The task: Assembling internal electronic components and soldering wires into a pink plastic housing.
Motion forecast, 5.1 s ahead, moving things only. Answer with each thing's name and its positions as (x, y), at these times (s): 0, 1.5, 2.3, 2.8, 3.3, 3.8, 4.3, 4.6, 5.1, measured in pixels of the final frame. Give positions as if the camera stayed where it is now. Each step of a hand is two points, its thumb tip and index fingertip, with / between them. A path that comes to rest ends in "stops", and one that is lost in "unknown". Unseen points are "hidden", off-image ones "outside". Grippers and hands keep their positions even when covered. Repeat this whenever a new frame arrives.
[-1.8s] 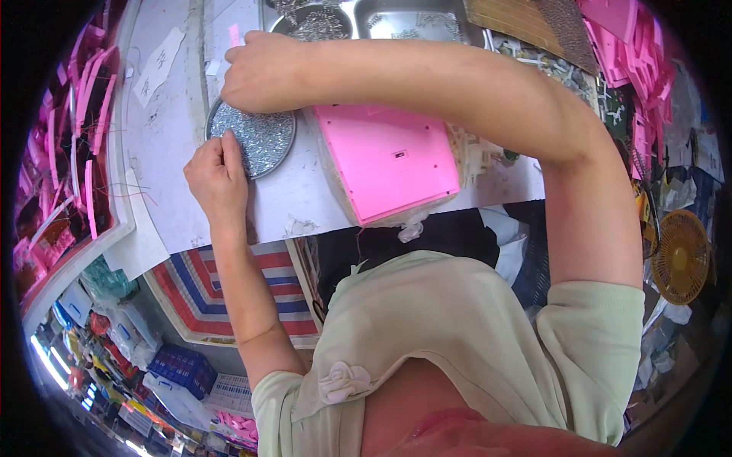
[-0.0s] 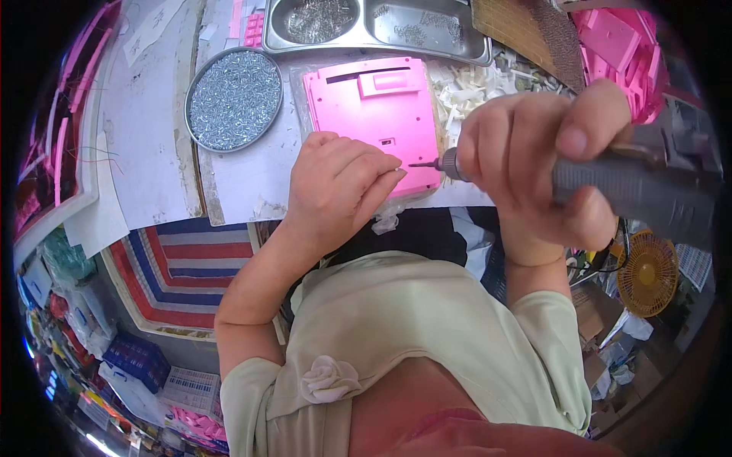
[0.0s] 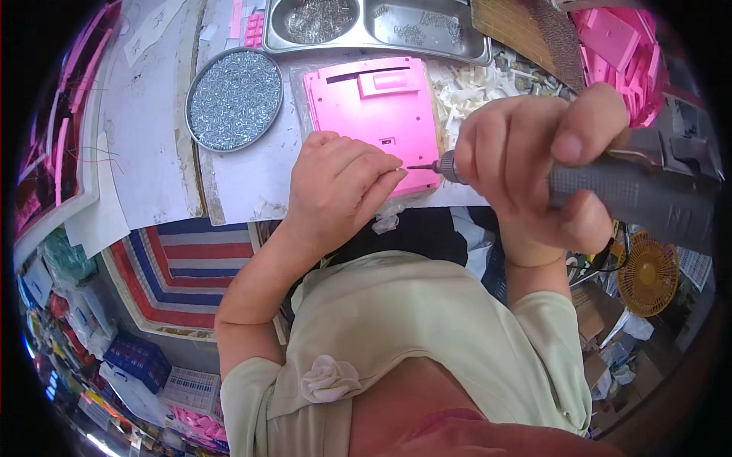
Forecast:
gray electric screwdriver: (606, 189) (557, 211) (570, 79) outside (492, 62) (328, 24) outside outside (365, 37)
left hand: (396, 175)/(392, 168) (385, 157)/(392, 142) (378, 165)/(380, 152) (385, 168)/(380, 159) (350, 160)/(343, 141) (319, 153)/(306, 135) (245, 112)/(241, 113) (249, 103)/(245, 103) (302, 137)/(293, 129)
right hand: (597, 200)/(570, 109) (469, 208)/(484, 188) (473, 85)/(498, 81) (425, 27)/(418, 6) (458, 186)/(444, 105) (321, 118)/(319, 52) (282, 43)/(291, 30) (262, 71)/(288, 53) (279, 123)/(304, 91)

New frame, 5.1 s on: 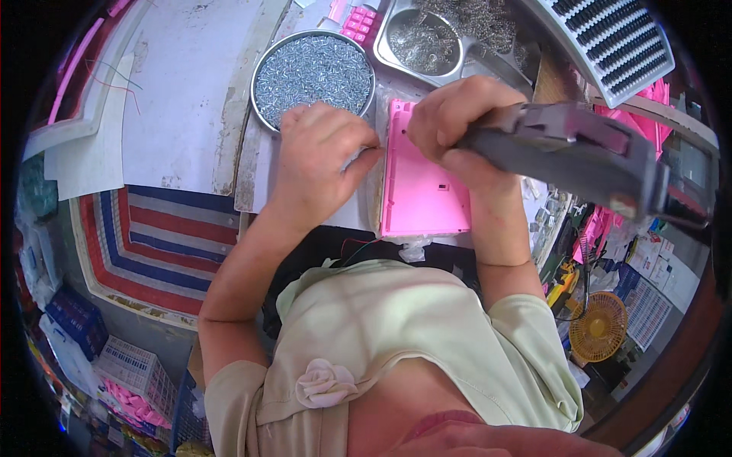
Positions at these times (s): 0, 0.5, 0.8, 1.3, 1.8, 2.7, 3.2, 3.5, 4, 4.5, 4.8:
closed pink plastic housing: (424, 171) (424, 171) (424, 171) (424, 171) (424, 171) (424, 171) (442, 166) (439, 166) (450, 173) stops
gray electric screwdriver: (549, 149) (579, 209) (547, 229) (535, 242) (565, 266) (496, 331) (617, 257) (592, 228) (578, 188) (573, 256) (622, 270)
left hand: (374, 152)/(375, 143) (394, 181)/(392, 166) (325, 97)/(318, 92) (358, 145)/(352, 137) (391, 210)/(388, 203) (359, 233)/(405, 197) (438, 215)/(469, 194) (430, 206)/(454, 187) (428, 205)/(455, 188) (439, 209)/(461, 188) (453, 162)/(465, 126)
right hand: (447, 162)/(463, 140) (514, 240)/(509, 194) (444, 247)/(455, 219) (432, 259)/(443, 232) (511, 304)/(509, 262) (412, 303)/(423, 290) (594, 256)/(598, 222) (555, 217)/(561, 187) (535, 168)/(542, 150) (523, 241)/(527, 211) (607, 288)/(618, 246)

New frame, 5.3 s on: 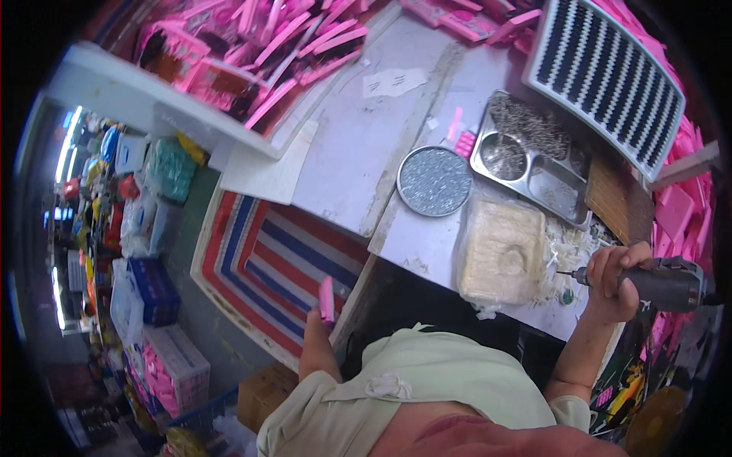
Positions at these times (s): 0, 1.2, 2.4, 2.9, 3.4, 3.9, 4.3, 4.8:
gray electric screwdriver: (646, 282) (662, 141) stops
open pink housing with circuit board: hidden (467, 114) (509, 243) (507, 245) (507, 245) (501, 250) (508, 243) (508, 243)
left hand: (317, 307)/(309, 315) (422, 114)/(427, 108) (478, 290)/(490, 280) (468, 297)/(474, 292) (482, 322)/(498, 312) (452, 315)/(446, 311) (460, 299)/(463, 288) (457, 284)/(461, 275)
right hand: (626, 287)/(626, 257) (528, 240)/(516, 224) (536, 290)/(541, 284) (531, 290)/(534, 287) (504, 335)/(502, 315) (468, 304)/(472, 285) (472, 311)/(481, 296) (639, 155)/(643, 150)

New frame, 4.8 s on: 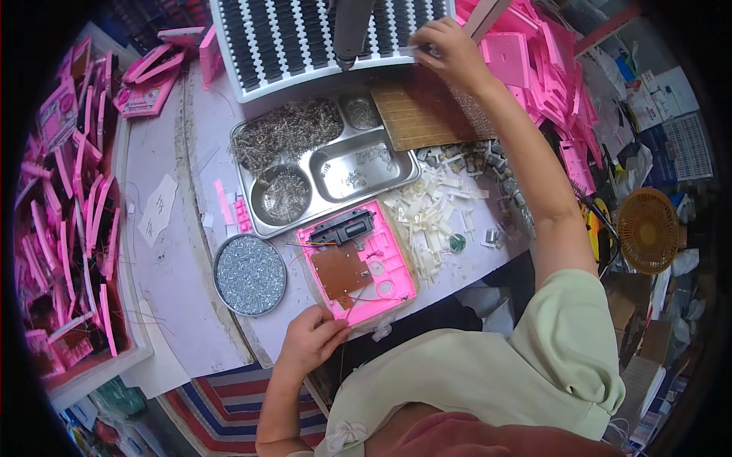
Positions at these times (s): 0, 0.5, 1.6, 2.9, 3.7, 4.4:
small round black wheel: (426, 48) hidden (389, 283) stops
white plastic lever: hidden hidden hidden (470, 235) (409, 300) (466, 267)
left hand: (347, 331)/(342, 325) (347, 327)/(341, 321) (346, 330)/(342, 321) (344, 181)/(340, 165) (392, 308)/(387, 299) (386, 257)/(380, 252)
right hand: (415, 49)/(414, 40) (425, 148)/(422, 137) (431, 247)/(428, 230) (470, 234)/(470, 222) (420, 302)/(411, 290) (466, 282)/(450, 260)

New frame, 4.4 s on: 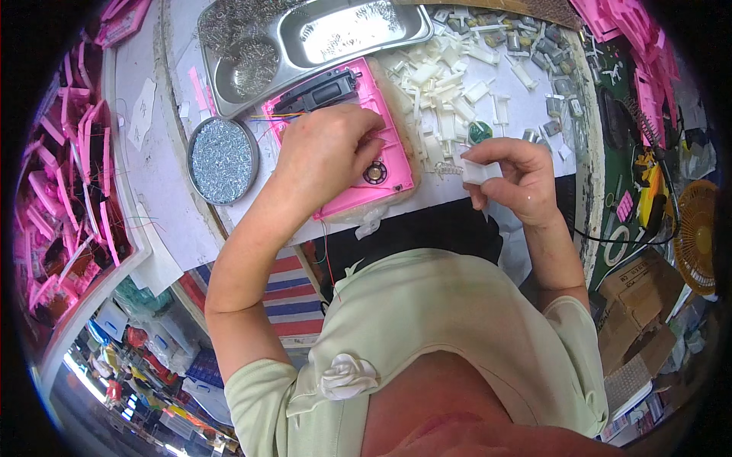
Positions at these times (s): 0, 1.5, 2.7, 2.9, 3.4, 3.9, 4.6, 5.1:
white plastic lever: (480, 173) (370, 142) stops
small gray weighted lever: hidden hidden hidden hidden (516, 105) (568, 121) (548, 138) (493, 132)
left hand: (379, 138)/(373, 131) (341, 138)/(337, 135) (354, 128)/(341, 103) (432, 68)/(410, 38) (517, 87)/(507, 93) outside outside (530, 14)/(529, 0)
right hand: (479, 193)/(463, 156) (392, 147)/(374, 128) (480, 77)/(473, 43) (452, 73)/(433, 20) (515, 117)/(517, 108) (573, 143)/(574, 138) (543, 164)/(554, 155) (500, 147)/(490, 117)

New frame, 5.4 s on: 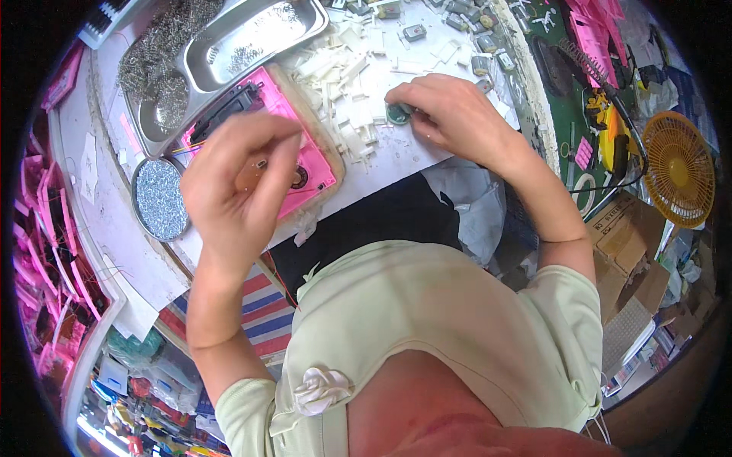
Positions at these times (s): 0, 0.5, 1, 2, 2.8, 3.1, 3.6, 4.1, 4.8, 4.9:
small gray weighted lever: (408, 110) (419, 100) (339, 176) (320, 204) (282, 115) (282, 114) (275, 118) hidden hidden hidden
left hand: (288, 143)/(288, 127) (321, 198)/(318, 186) (332, 197)/(316, 179) (317, 208)/(302, 203) (229, 155)/(205, 139) (235, 161)/(217, 150) (233, 173)/(223, 173) (227, 172)/(220, 173) (226, 177)/(217, 181) (222, 177)/(212, 180)
right hand: (414, 110)/(392, 91) (419, 121)/(399, 91) (348, 191)/(323, 153) (342, 209)/(323, 204) (300, 117)/(285, 98) (297, 114)/(284, 99) (287, 117)/(274, 100) (249, 137)/(234, 138) (249, 142)/(235, 139) (254, 139)/(240, 136)

